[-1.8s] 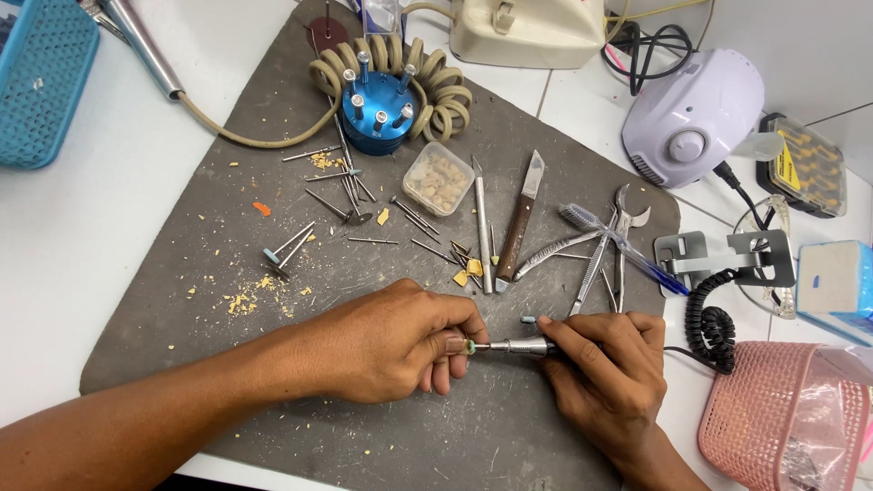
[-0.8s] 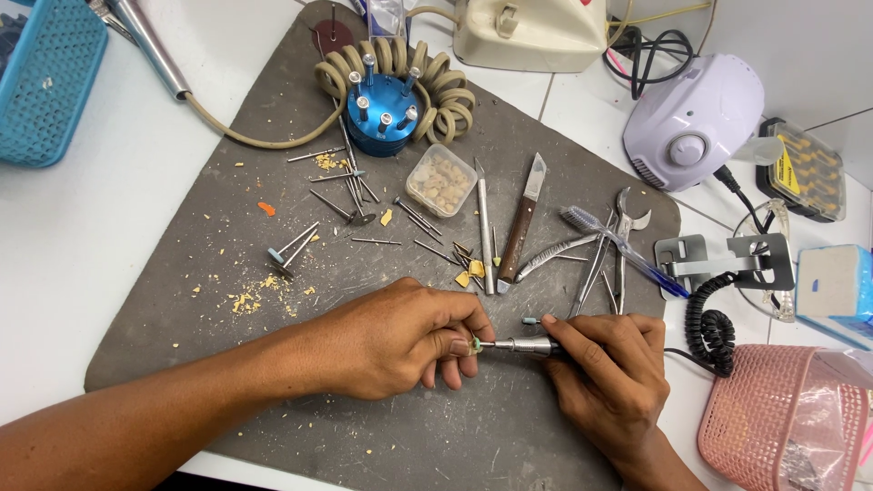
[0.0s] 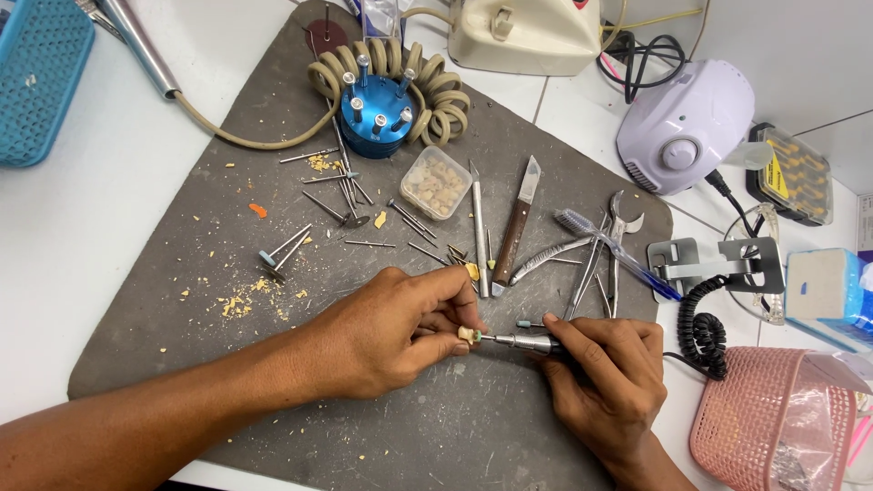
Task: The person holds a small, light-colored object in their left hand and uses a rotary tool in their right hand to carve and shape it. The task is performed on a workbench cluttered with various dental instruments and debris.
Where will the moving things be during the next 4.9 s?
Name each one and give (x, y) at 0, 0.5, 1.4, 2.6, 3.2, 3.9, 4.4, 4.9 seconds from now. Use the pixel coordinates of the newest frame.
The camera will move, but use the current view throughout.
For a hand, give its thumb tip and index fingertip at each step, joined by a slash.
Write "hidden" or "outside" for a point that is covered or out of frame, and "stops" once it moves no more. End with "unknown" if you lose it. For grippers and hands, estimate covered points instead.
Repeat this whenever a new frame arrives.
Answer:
left hand: (461, 345)/(469, 331) (463, 347)/(469, 330) (461, 347)/(468, 333) (470, 355)/(466, 341) (455, 336)/(468, 331) (454, 331)/(451, 331) (452, 331)/(455, 337) (455, 335)/(452, 338)

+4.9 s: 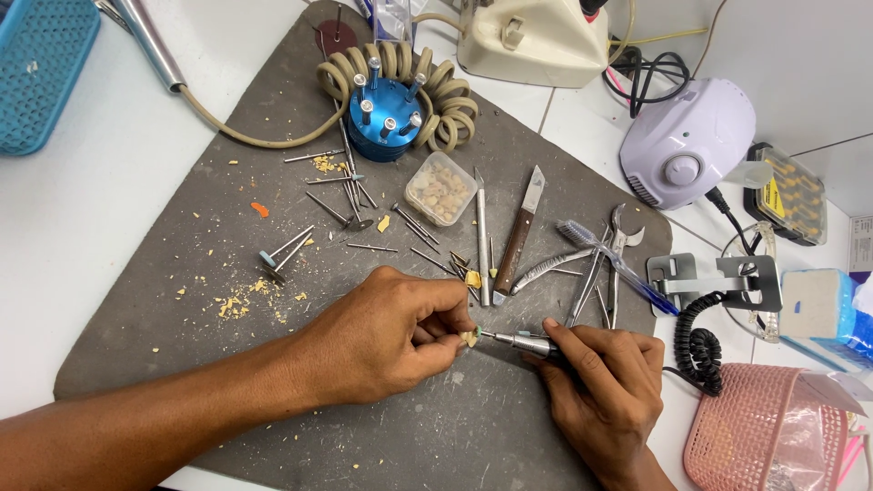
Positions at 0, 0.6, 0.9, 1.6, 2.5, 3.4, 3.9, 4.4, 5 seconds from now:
left hand: (456, 344)/(454, 346) (459, 342)/(455, 347) (464, 342)/(454, 345) (469, 341)/(462, 342) (467, 346)/(466, 340) (472, 348)/(476, 343) (467, 347)/(471, 343) stops
right hand: (543, 339)/(549, 324) (540, 341)/(546, 327) (539, 343)/(545, 331) (536, 346)/(546, 333) (560, 342)/(557, 329) (555, 343)/(561, 331) stops

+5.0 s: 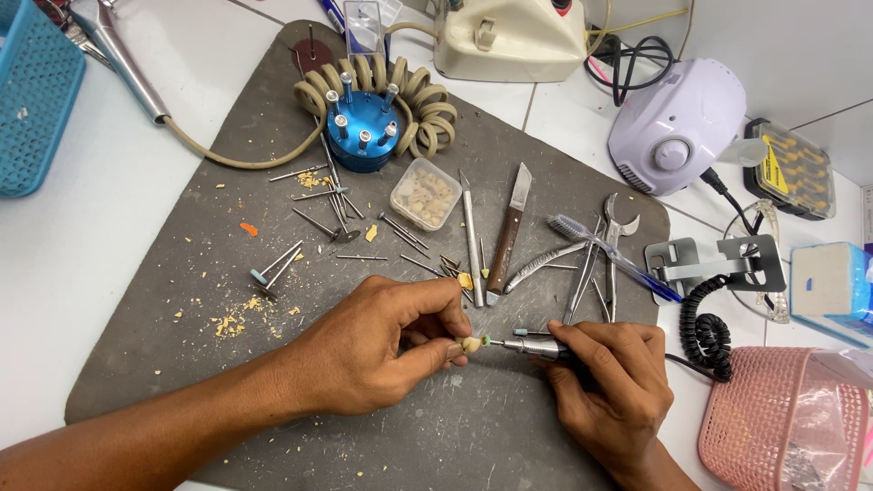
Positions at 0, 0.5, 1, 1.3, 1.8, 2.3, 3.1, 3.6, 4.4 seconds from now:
silver and black rotary handpiece with green bit: (547, 348) (548, 348) (547, 349) (546, 348) (541, 354) (541, 353) (539, 352) (535, 352) (528, 359)

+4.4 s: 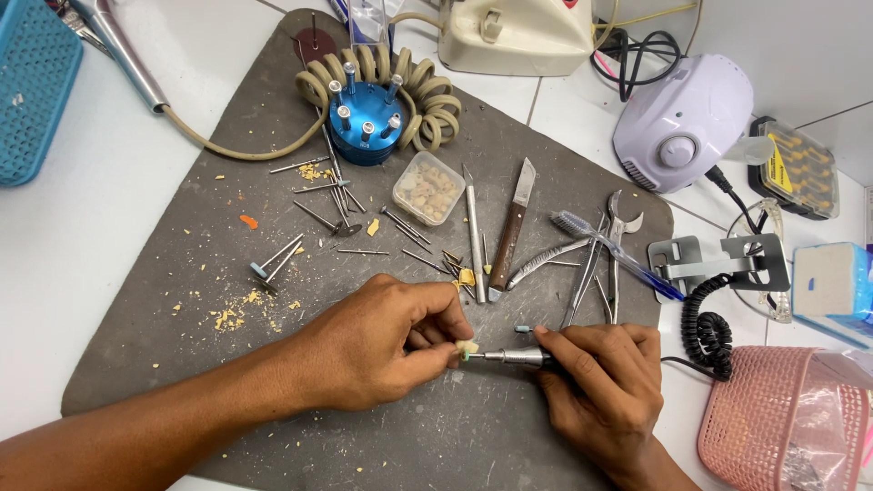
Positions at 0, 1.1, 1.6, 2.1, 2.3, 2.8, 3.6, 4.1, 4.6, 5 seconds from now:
left hand: (464, 353)/(463, 352) (459, 344)/(447, 347) (454, 350)/(450, 350) (457, 347)/(451, 349) (455, 347)/(453, 346) (443, 347)/(455, 349) (448, 336)/(460, 341) (446, 338)/(458, 344) (450, 343)/(460, 345) (454, 342)/(461, 346)

